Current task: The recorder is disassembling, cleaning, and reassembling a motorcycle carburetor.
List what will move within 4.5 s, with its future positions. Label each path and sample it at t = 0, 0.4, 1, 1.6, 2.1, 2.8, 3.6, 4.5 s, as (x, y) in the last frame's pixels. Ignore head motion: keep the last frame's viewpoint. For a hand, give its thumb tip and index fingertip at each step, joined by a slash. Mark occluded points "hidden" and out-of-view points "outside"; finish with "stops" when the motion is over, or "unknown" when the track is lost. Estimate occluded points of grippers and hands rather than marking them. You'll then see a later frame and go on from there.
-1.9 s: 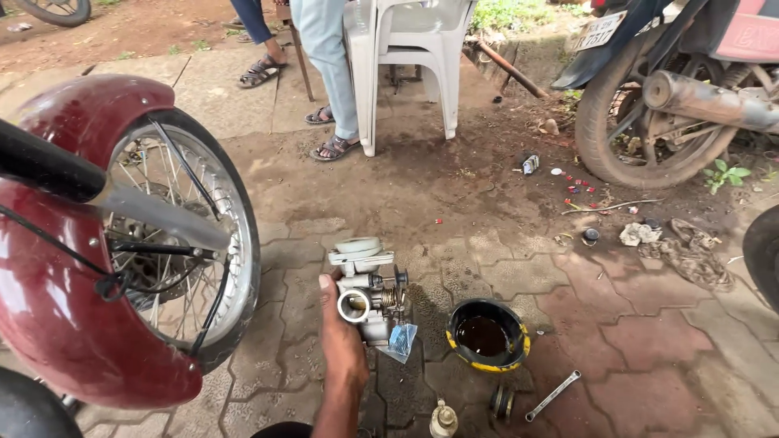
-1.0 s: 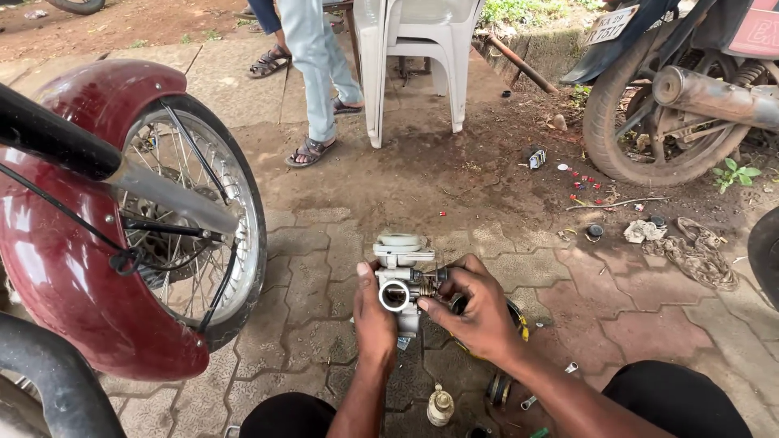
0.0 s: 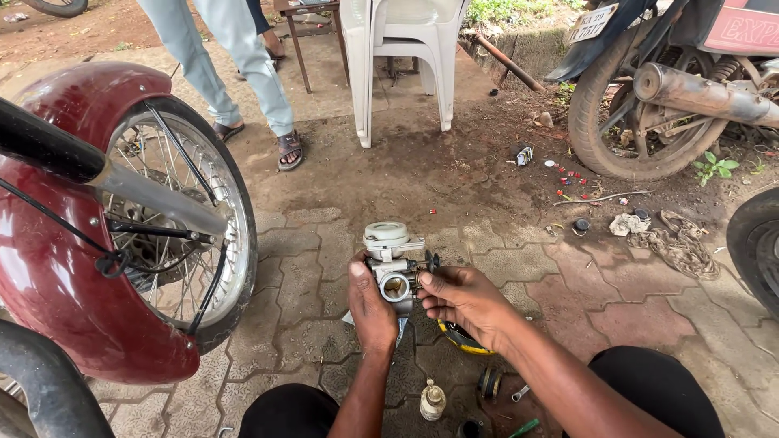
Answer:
silver carburetor: (394, 273) (401, 274) (408, 287) (410, 278) (408, 277) (404, 264) (410, 259) (409, 259)
left hand: (354, 266)/(376, 251) (359, 267)/(377, 252) (350, 260)/(417, 266) (354, 273)/(409, 278) (376, 274)/(410, 274) (375, 266)/(405, 262) (379, 256)/(411, 253) (382, 257)/(413, 258)
right hand: (425, 275)/(422, 285) (428, 287)/(432, 289) (454, 271)/(441, 263) (426, 287)/(422, 233) (421, 279)/(418, 231) (419, 281)/(409, 221) (427, 270)/(415, 211) (428, 272)/(423, 213)

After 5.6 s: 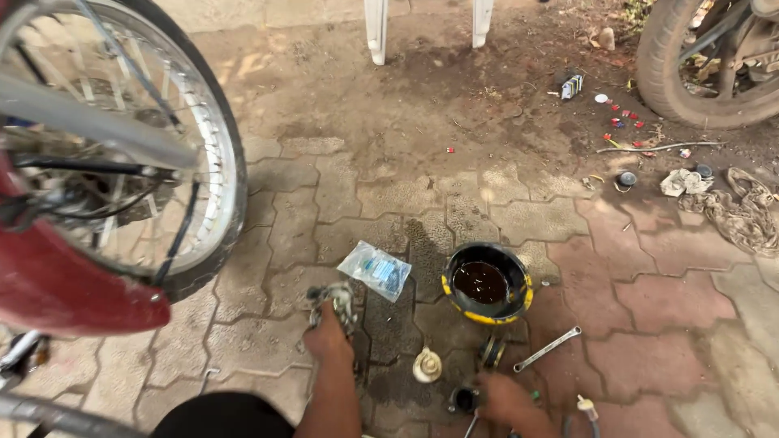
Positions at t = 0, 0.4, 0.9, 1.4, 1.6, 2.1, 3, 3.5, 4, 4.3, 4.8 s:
silver carburetor: (333, 307) (343, 314) (342, 316) (331, 345) stops
black rubber intake manifold: (464, 399) (471, 386) (480, 368) (536, 337) (502, 373) (451, 366) (455, 341) (458, 342) (452, 325) (461, 327) (463, 332)
left hand: (328, 297)/(316, 322) (342, 321)/(321, 325) (345, 324)/(320, 328) (549, 394)/(517, 295) (514, 435)/(496, 328) (466, 417)/(461, 336) (458, 370)/(459, 300) (463, 370)/(465, 306) (470, 358)/(448, 273) (439, 309)/(443, 266) (422, 291)/(454, 321)
right hand: (478, 414)/(478, 383) (462, 401)/(455, 396) (490, 383)/(476, 360) (565, 343)/(536, 297) (549, 373)/(520, 323) (497, 369)/(491, 356) (485, 350)/(484, 341) (484, 349)/(482, 344) (485, 328)/(486, 316) (488, 324)/(481, 317) (504, 319)/(494, 281)

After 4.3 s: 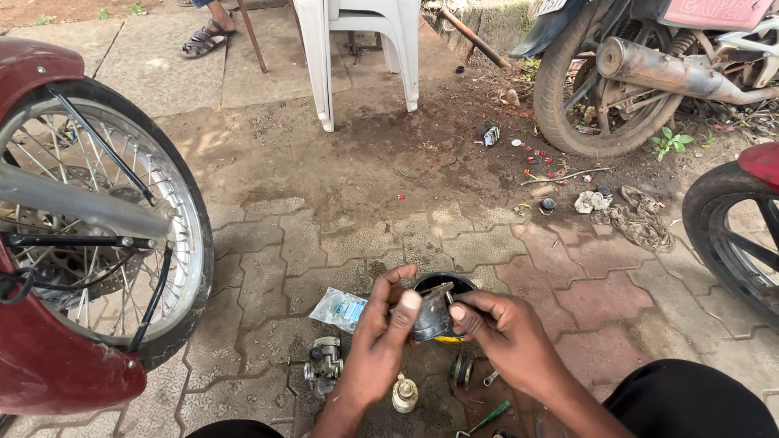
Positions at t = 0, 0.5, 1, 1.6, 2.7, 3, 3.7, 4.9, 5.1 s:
black rubber intake manifold: (433, 314) (435, 316) (435, 322) (436, 344) (440, 348) (443, 340) (460, 317) (434, 321) (431, 325)
left hand: (414, 298)/(413, 271) (400, 289)/(428, 314) (401, 288)/(428, 328) (401, 293)/(431, 333) (412, 310)/(429, 354) (414, 303)/(427, 360) (476, 350)/(436, 326) (439, 338)/(430, 311) (436, 340)/(430, 313)
right hand: (454, 313)/(449, 312) (464, 301)/(454, 277) (429, 353)/(426, 296) (421, 386)/(423, 319) (455, 296)/(448, 321) (465, 273)/(445, 312) (473, 255)/(460, 296) (453, 309)/(434, 303) (452, 313)/(433, 307)

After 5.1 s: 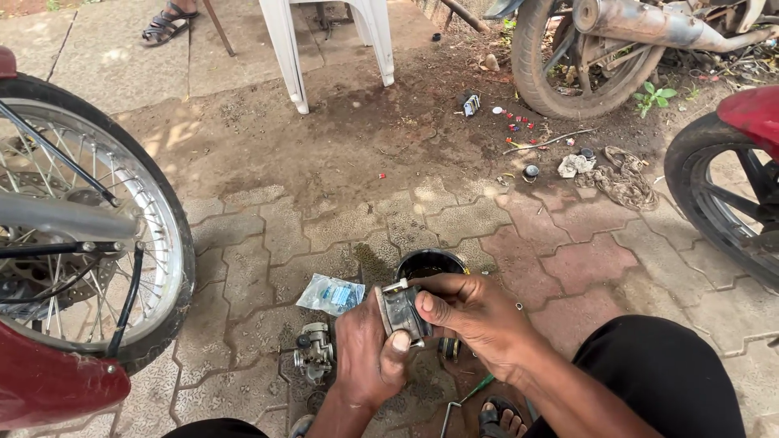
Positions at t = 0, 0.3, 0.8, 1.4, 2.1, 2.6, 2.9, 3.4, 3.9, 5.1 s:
black rubber intake manifold: (403, 313) (402, 318) (398, 313) (420, 314) (402, 313) (403, 326) (377, 298) (348, 297) (335, 303) (359, 319)
silver Allen key: (447, 419) (447, 419) (447, 419) (447, 419) (447, 419) (447, 419) (447, 419) hidden hidden (376, 314)
silver manifold bolt: hidden hidden hidden (423, 281) (428, 292) (428, 310) (399, 296) (351, 270) (332, 275) (360, 294)
left hand: (402, 330)/(402, 300) (398, 337)/(401, 309) (402, 332)/(399, 301) (449, 335)/(404, 312) (409, 341)/(397, 300) (402, 346)/(387, 329) (391, 294)/(383, 286) (336, 273)/(349, 270) (317, 280)/(336, 274) (346, 301)/(365, 293)
right hand: (424, 299)/(407, 293) (421, 304)/(407, 299) (420, 300)/(407, 293) (450, 260)/(411, 282) (440, 301)/(422, 288) (440, 326)/(429, 316) (414, 318)/(409, 321) (457, 404)/(458, 402) unknown

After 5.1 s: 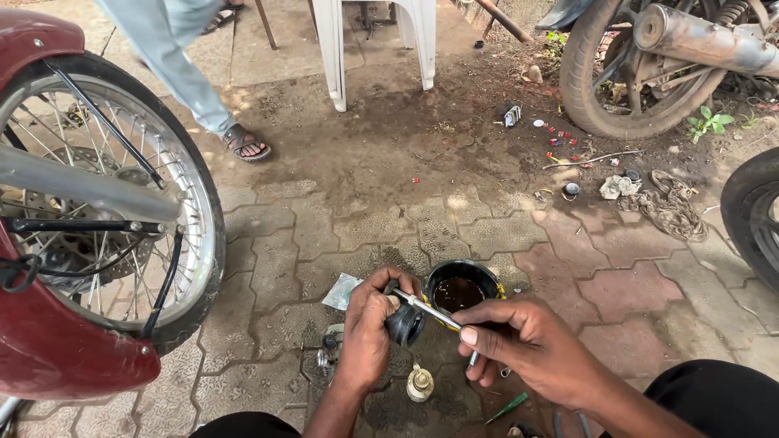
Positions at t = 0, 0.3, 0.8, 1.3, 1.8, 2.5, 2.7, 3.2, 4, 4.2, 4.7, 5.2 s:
black rubber intake manifold: (403, 321) (404, 322) (401, 315) (400, 316) (410, 316) (405, 309) (416, 312) (430, 332) (438, 339) (435, 335) (439, 341) (451, 349)
silver Allen key: (446, 320) (445, 322) (435, 316) (446, 337) (443, 328) (449, 320) (460, 309) (443, 299) (451, 313) (431, 314) (450, 307) (432, 320)
silver manifold bolt: (405, 296) (406, 296) (402, 295) (406, 298) (416, 301) (413, 295) (418, 294) (424, 302) (438, 309) (435, 305) (434, 292) (432, 279)
left hand: (392, 302)/(409, 295) (393, 300)/(409, 296) (389, 288)/(407, 299) (384, 292)/(409, 297) (398, 290)/(417, 301) (403, 288)/(413, 292) (404, 285)/(417, 294) (412, 298)/(431, 295) (428, 302)/(449, 313) (419, 300)/(440, 305) (428, 301)/(448, 311) (415, 300)/(443, 316)
right hand: (471, 334)/(453, 325) (470, 335)/(453, 326) (460, 335)/(446, 325) (462, 333)/(422, 346) (451, 355)/(458, 342) (472, 321)/(429, 329) (461, 331)/(442, 301) (474, 310)/(442, 295) (462, 325)/(461, 337) (461, 321)/(443, 295) (464, 312)/(447, 292) (459, 311)/(442, 289)

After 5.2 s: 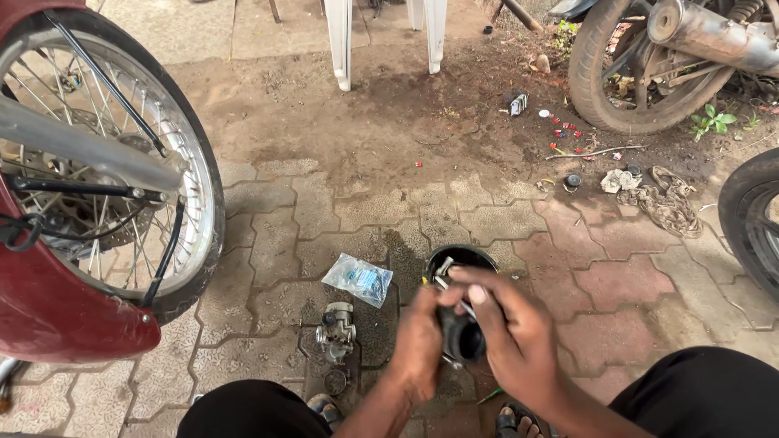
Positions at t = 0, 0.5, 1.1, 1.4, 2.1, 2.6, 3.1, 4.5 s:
black rubber intake manifold: (461, 335) (450, 335) (447, 320) (450, 314) (458, 314) (454, 324) (455, 307) (410, 284)
silver Allen key: (460, 302) (500, 266) (460, 294) (452, 290) (454, 296) (452, 296) (466, 293) (451, 316)
left hand: (426, 285)/(454, 302) (427, 291)/(468, 305) (419, 286)/(444, 284) (427, 286)/(447, 281) (442, 295)/(451, 283) (432, 293)/(452, 291) (433, 282)/(446, 273) (387, 263)/(401, 245)
right hand: (476, 296)/(458, 274) (516, 263)/(508, 241) (477, 309)/(465, 282) (468, 302)/(467, 288) (467, 295)/(467, 305) (463, 301)/(470, 304) (483, 299)/(460, 299) (461, 329)/(451, 308)

